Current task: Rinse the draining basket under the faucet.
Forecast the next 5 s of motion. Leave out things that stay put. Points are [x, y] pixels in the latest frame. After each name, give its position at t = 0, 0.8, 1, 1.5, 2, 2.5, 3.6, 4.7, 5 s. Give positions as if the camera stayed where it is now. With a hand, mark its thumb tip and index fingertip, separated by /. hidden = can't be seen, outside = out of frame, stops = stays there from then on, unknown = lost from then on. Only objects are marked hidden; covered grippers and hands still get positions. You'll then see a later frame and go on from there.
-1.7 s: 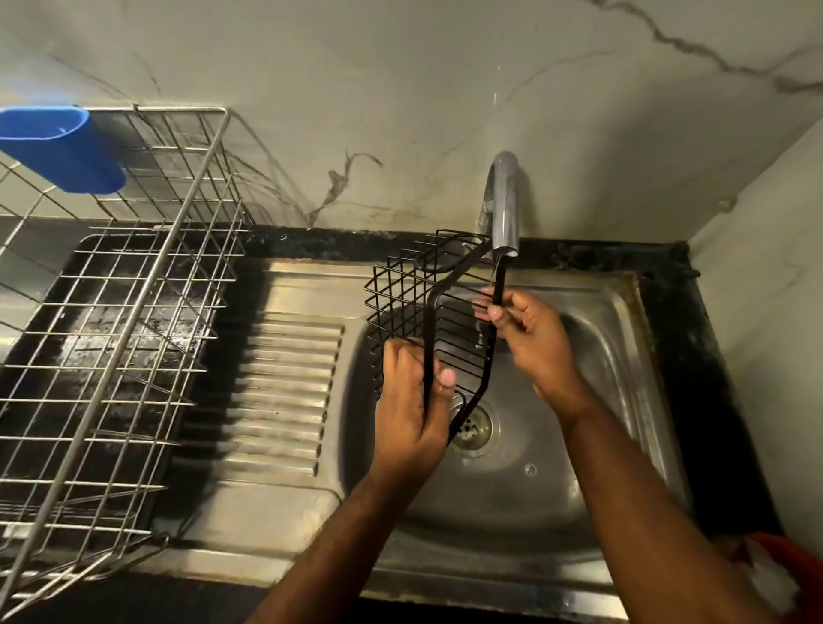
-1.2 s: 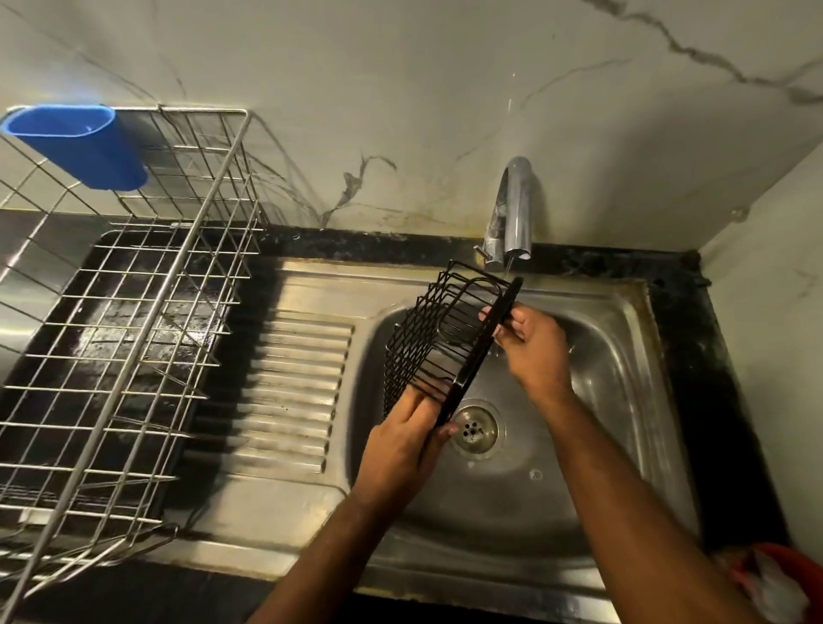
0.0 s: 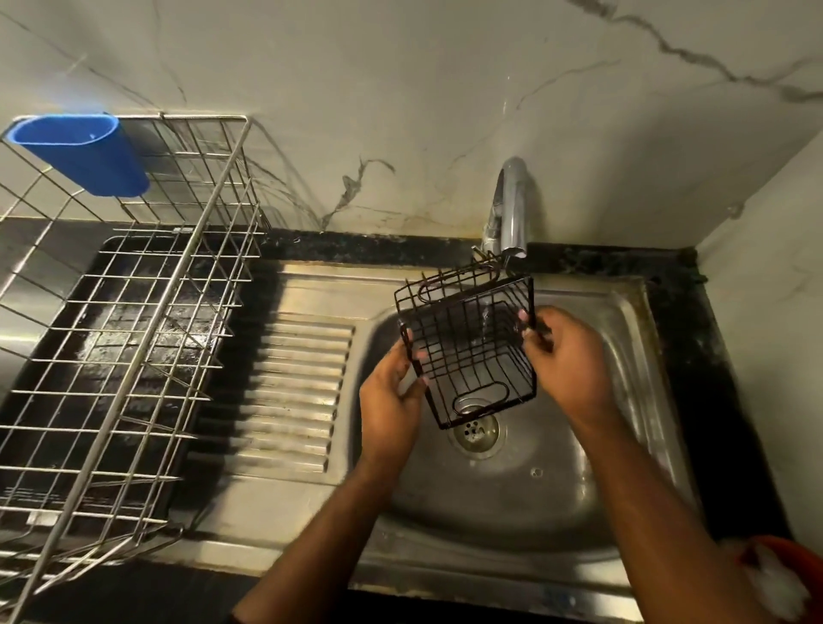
black wire draining basket: [465, 342] [562, 336] [555, 339] [499, 381] [489, 413] [489, 424] [396, 404] [318, 600] [340, 560]
left hand: [426, 376]/[421, 336] [503, 320]/[509, 306] [501, 314]/[507, 306] [436, 321]/[439, 319] [417, 358]/[432, 359] [411, 364]/[421, 390] [315, 412]/[330, 424] [80, 508]/[208, 513] [161, 586]/[248, 484]
right hand: [528, 335]/[524, 315] [594, 382]/[610, 377] [591, 380]/[604, 376] [566, 346]/[565, 341] [546, 347]/[543, 350] [546, 368]/[545, 350] [500, 432]/[500, 425] [536, 484]/[501, 473] [558, 436]/[511, 446]

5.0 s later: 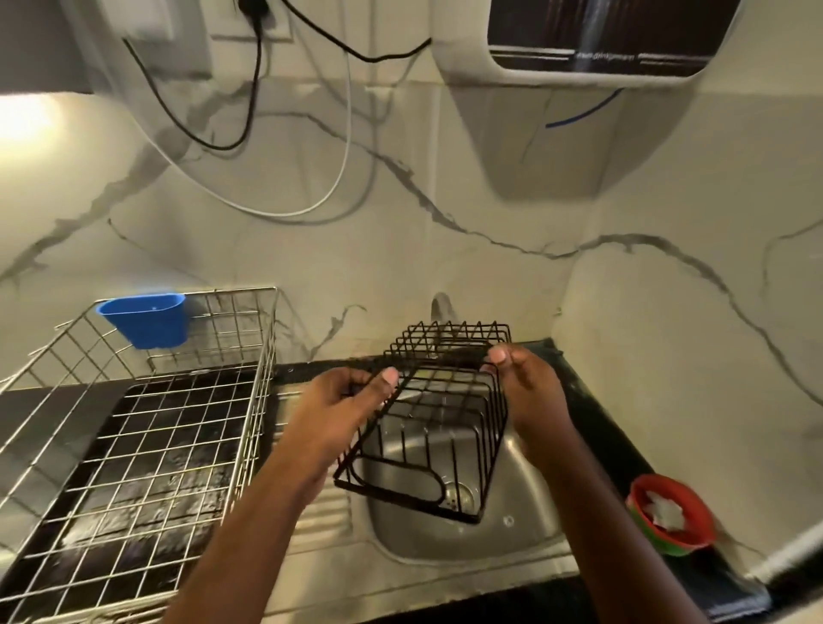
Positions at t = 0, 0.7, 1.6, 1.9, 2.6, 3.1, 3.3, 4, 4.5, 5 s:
black wire draining basket: [431, 414] [390, 362] [369, 330] [408, 378] [372, 426] [400, 405] [417, 407] [414, 402] [428, 406] [428, 407]
left hand: [401, 369]/[390, 387] [358, 389]/[338, 372] [387, 368]/[359, 362] [422, 413]/[392, 400] [392, 425]/[370, 423] [419, 438]/[403, 411] [429, 451]/[414, 424] [426, 447]/[411, 419] [436, 428]/[417, 406] [428, 430]/[414, 403]
right hand: [494, 348]/[481, 363] [443, 353]/[443, 341] [398, 361]/[395, 361] [439, 390]/[436, 370] [446, 358]/[440, 352] [454, 355]/[444, 361] [456, 343]/[442, 349] [463, 365]/[459, 359] [463, 346]/[455, 346] [428, 345]/[421, 345]

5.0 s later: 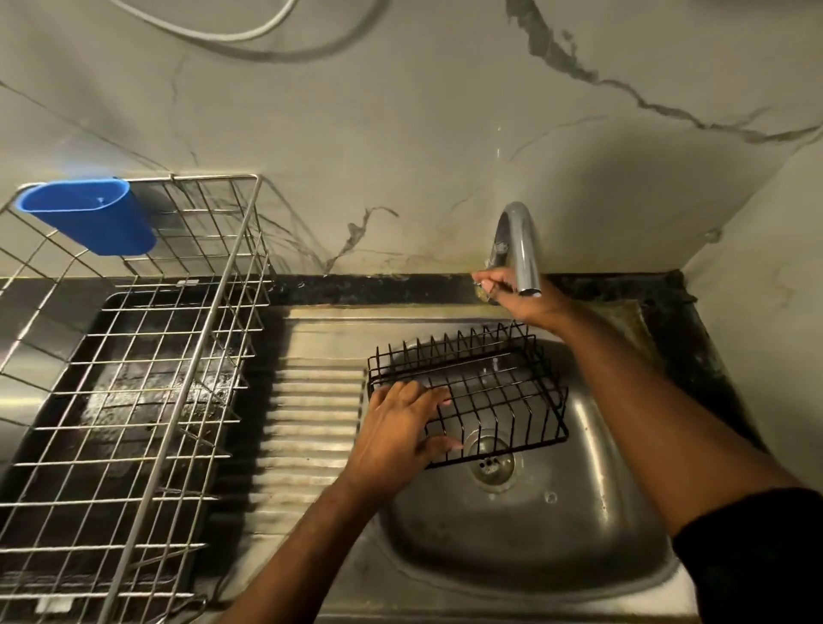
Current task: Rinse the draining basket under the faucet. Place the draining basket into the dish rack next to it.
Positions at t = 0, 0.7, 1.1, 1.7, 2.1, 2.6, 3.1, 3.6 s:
black wire draining basket: [468, 394] [456, 396] [456, 438] [472, 469] [248, 338] outside [59, 326] [120, 312]
left hand: [462, 434]/[449, 381] [452, 449]/[439, 391] [431, 543]/[429, 467] [412, 539]/[420, 476] [229, 455]/[196, 390] outside [34, 393]/[25, 364] [87, 364]/[93, 330]
right hand: [484, 288]/[475, 283] [540, 299]/[530, 299] [537, 400]/[551, 385] [593, 451]/[613, 438] [412, 292]/[448, 248] outside [122, 272]/[161, 265] [193, 284]/[211, 269]

